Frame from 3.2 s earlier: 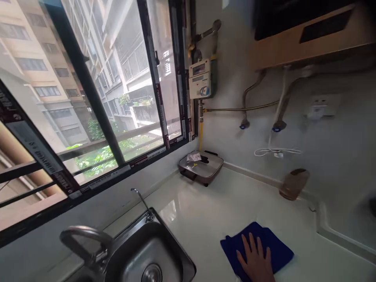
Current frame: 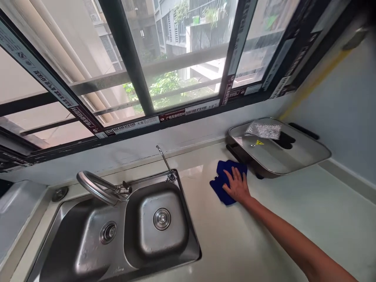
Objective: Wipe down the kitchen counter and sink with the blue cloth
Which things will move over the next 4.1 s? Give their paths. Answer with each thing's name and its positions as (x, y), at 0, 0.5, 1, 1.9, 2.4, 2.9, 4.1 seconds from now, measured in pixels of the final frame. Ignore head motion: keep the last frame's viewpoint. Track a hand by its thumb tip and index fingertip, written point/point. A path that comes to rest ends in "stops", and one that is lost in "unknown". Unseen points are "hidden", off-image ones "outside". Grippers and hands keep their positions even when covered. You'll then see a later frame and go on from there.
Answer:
blue cloth: (228, 181) (183, 167) (189, 199) (206, 252) (207, 267) hidden outside
right hand: (225, 184)/(225, 171) (185, 171)/(180, 162) (191, 204)/(182, 192) (208, 269)/(201, 251) (212, 277)/(206, 257) unknown

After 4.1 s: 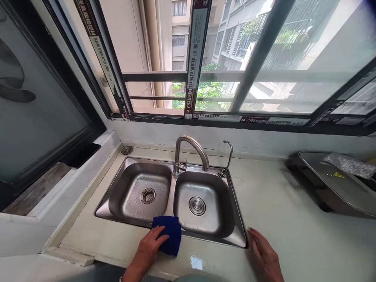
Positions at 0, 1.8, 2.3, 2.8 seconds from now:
blue cloth: (167, 234) (76, 235) (90, 223) (131, 240)
left hand: (151, 241)/(167, 236) (86, 219)/(83, 215) (105, 216)/(109, 209) (146, 229)/(149, 225)

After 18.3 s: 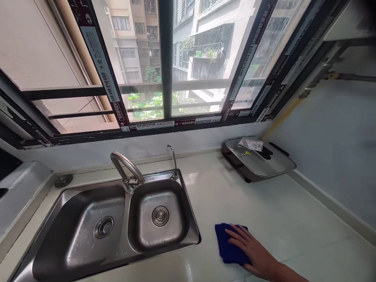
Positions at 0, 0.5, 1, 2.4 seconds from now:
blue cloth: (233, 243) (205, 189) (195, 176) (130, 274)
right hand: (243, 261)/(227, 241) (208, 197)/(203, 186) (193, 183)/(193, 174) outside/(127, 270)

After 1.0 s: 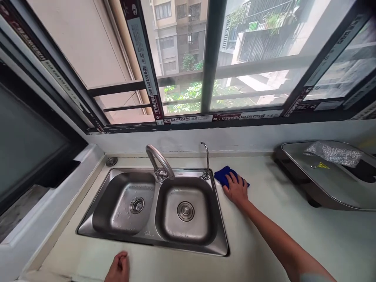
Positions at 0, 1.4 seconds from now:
blue cloth: (230, 178) (154, 250)
left hand: (122, 256)/(125, 255) (123, 265)/(129, 260)
right hand: (226, 185)/(226, 175) (162, 265)/(153, 246)

